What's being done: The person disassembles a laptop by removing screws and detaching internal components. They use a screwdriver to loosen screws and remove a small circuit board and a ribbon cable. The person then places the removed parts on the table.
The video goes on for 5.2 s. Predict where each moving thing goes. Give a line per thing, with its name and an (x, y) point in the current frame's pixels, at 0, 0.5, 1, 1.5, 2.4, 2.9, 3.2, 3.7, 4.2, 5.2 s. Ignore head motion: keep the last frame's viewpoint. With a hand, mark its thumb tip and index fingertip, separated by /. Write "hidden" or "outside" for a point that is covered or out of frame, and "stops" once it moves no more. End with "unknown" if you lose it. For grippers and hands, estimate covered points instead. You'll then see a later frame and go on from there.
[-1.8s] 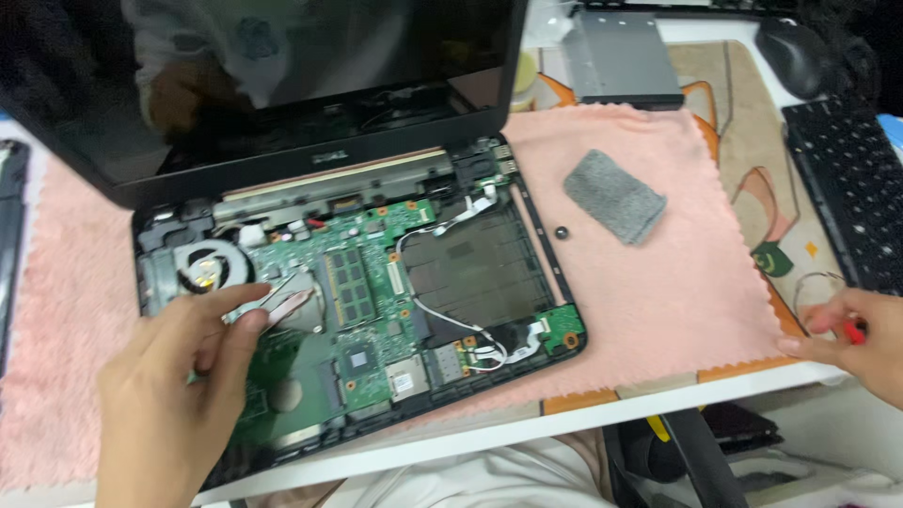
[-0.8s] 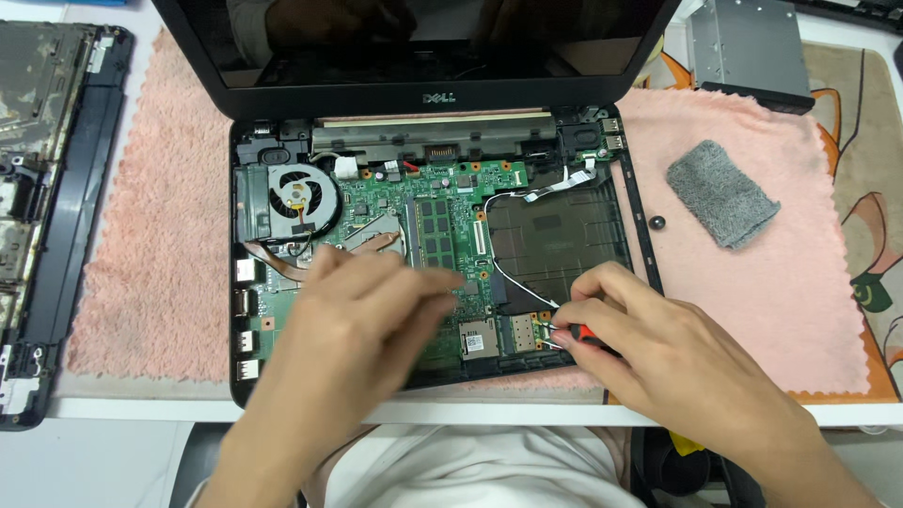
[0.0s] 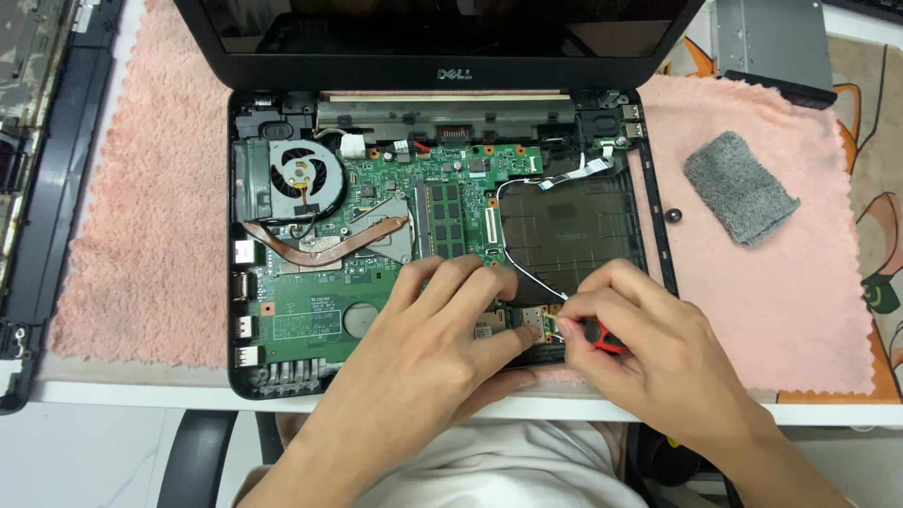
red and black screwdriver: (604, 339) (637, 346) (626, 336) (647, 341) (667, 302) (664, 308) (696, 302) (685, 289) (774, 249) (691, 329)
thin white antenna wire: (529, 277) (531, 278) (530, 278) (532, 281) (541, 284) (539, 287) (553, 285) stops
left hand: (546, 370)/(532, 328) (535, 372)/(530, 326) (525, 354)/(536, 325) (515, 334)/(535, 327) (561, 367)/(535, 274) (558, 373)/(535, 276) (555, 374)/(548, 279) (554, 374)/(550, 286) (386, 289)/(383, 241) (419, 305)/(449, 282)
right hand: (564, 323)/(565, 318) (590, 346)/(577, 317) (582, 347)/(585, 349) (597, 343)/(594, 344) (620, 293)/(609, 280) (613, 308)/(609, 291) (634, 303)/(613, 256) (612, 288)/(604, 265) (705, 244)/(710, 204) (664, 339)/(645, 334)

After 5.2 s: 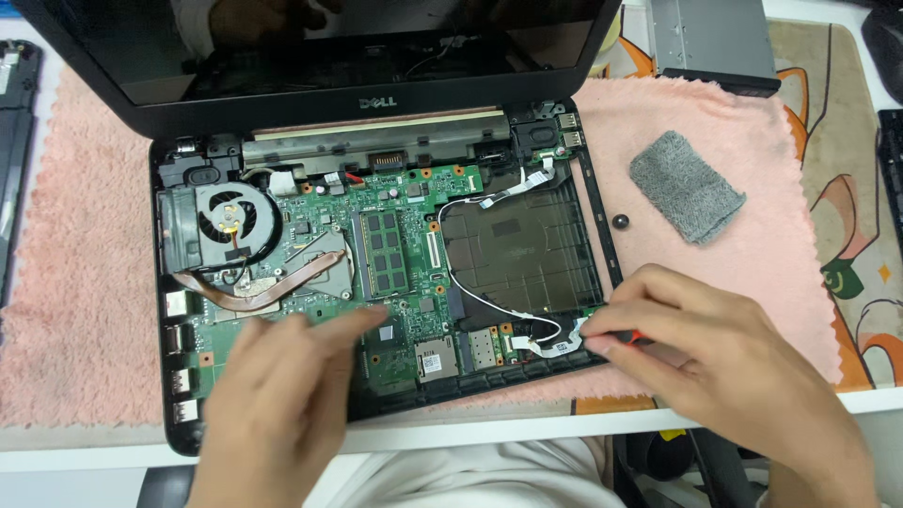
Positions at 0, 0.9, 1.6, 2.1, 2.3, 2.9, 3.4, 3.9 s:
red and black screwdriver: (634, 336) (653, 427) (723, 339) (610, 300) (597, 309) (624, 293) (594, 300) (606, 270)
left hand: (349, 339)/(377, 314) (350, 351)/(422, 325) (413, 355)/(460, 351) (512, 398)/(513, 364) (514, 397)/(514, 362) (511, 396)/(510, 356) (514, 398)/(512, 358) (500, 354)/(487, 342)
right hand: (608, 348)/(590, 344) (580, 388)/(508, 342) (654, 334)/(642, 321) (596, 331)/(633, 303) (629, 303)/(618, 326) (599, 332)/(629, 294) (635, 286)/(599, 317) (576, 311)/(590, 281)

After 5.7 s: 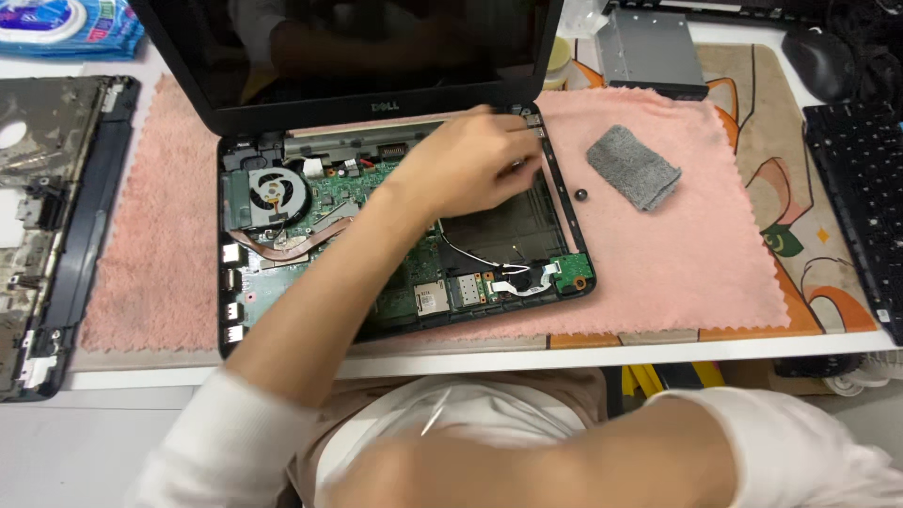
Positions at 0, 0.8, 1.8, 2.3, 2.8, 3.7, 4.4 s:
red and black screwdriver: hidden (403, 102) (603, 276) (611, 281) (620, 286) (715, 256) (642, 293)
short white ribbon cable: (525, 291) (525, 291) (527, 294) (525, 309) (528, 296) (613, 260) (610, 248)
left hand: (531, 157)/(519, 167) (843, 407)/(854, 426) (489, 298)/(489, 279) (488, 280)/(485, 278) (486, 282)/(487, 279) (493, 297)/(486, 288) (495, 292)/(489, 284)
right hand: (346, 431)/(358, 448) (307, 144)/(327, 164) (555, 282)/(544, 266) (561, 289)/(587, 294) (569, 305)/(577, 296) (656, 270)/(656, 273) (594, 295)/(567, 278)

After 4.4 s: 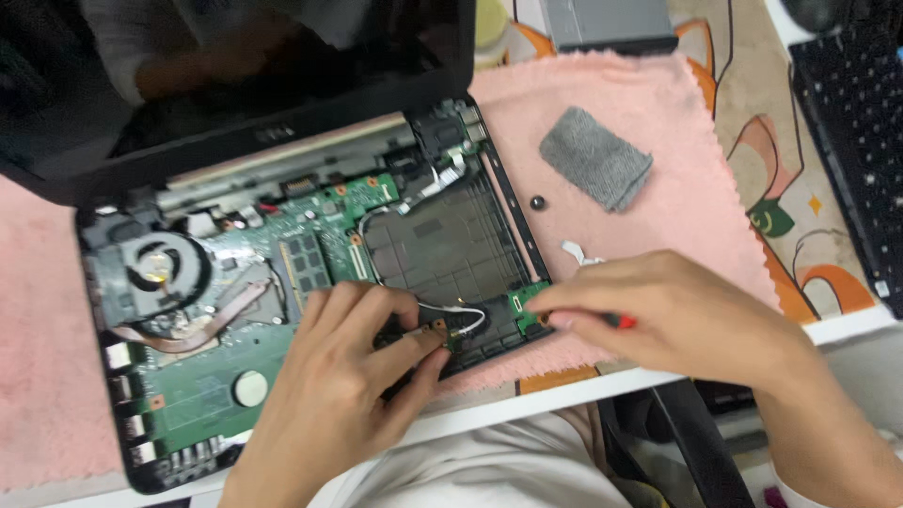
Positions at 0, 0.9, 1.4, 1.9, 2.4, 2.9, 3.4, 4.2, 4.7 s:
red and black screwdriver: (619, 322) (730, 228) (678, 250) (610, 383) (546, 375) (550, 376) hidden hidden hidden
small green circuit board: (529, 306) (630, 232) (604, 269) stops
left hand: (442, 353)/(435, 339) (460, 383)/(446, 342) (464, 385)/(450, 343) (403, 378)/(373, 341) (297, 348)/(337, 335) (286, 377)/(349, 325) (281, 383)/(350, 328) (291, 377)/(358, 325) (306, 360)/(362, 324)
right hand: (563, 328)/(531, 308) (650, 225)/(643, 223) (613, 248)/(603, 253) (533, 395)/(484, 339) (479, 400)/(432, 339) (482, 396)/(440, 339) (481, 391)/(441, 354) stops

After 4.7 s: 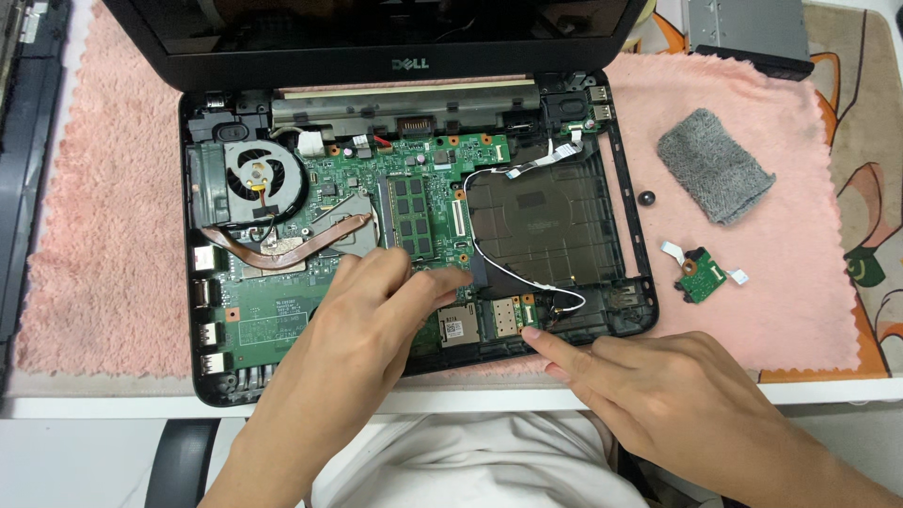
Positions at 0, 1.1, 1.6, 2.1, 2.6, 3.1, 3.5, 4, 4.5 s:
red and black screwdriver: hidden hidden hidden (628, 395) (568, 355) (700, 375) (812, 252) (781, 253) (652, 368)
silver wireless card: (506, 316) (506, 316) (506, 316) (506, 316) (504, 316) (588, 323) (715, 221) (687, 223) (685, 223)
left hand: (397, 307)/(465, 282) (530, 367)/(509, 318) (544, 367)/(514, 316) (547, 370)/(525, 316) (545, 371)/(511, 295) (545, 370)/(511, 296) (545, 366)/(515, 328) (546, 364)/(501, 331) (541, 371)/(492, 333)
right hand: (568, 379)/(527, 333) (590, 369)/(538, 339) (603, 366)/(539, 338) (561, 367)/(541, 327) (526, 326)/(528, 328) (623, 339)/(619, 337) (744, 224)/(728, 237) (720, 231)/(711, 230) (588, 349)/(576, 331)

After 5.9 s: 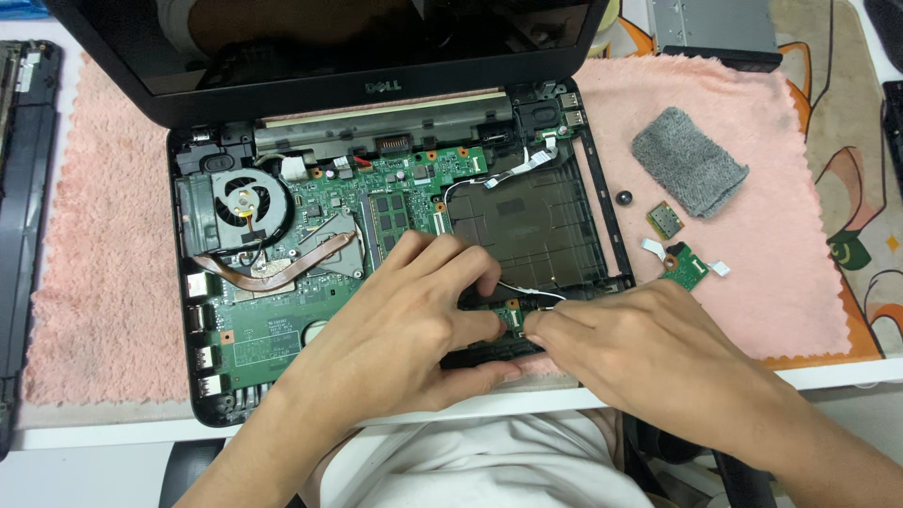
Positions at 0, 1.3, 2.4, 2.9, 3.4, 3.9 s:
red and black screwdriver: hidden (798, 185) (749, 158) (636, 95) (584, 74) (571, 78)
left hand: (523, 371)/(484, 344) (445, 263)/(460, 272) (395, 301)/(475, 268) (409, 294)/(474, 264) (432, 297)/(476, 264) (429, 287)/(475, 257)
right hand: (558, 335)/(563, 343) (741, 168)/(729, 181) (726, 166)/(715, 79) (612, 110)/(631, 47) (561, 86)/(571, 51) (554, 86)/(557, 49)

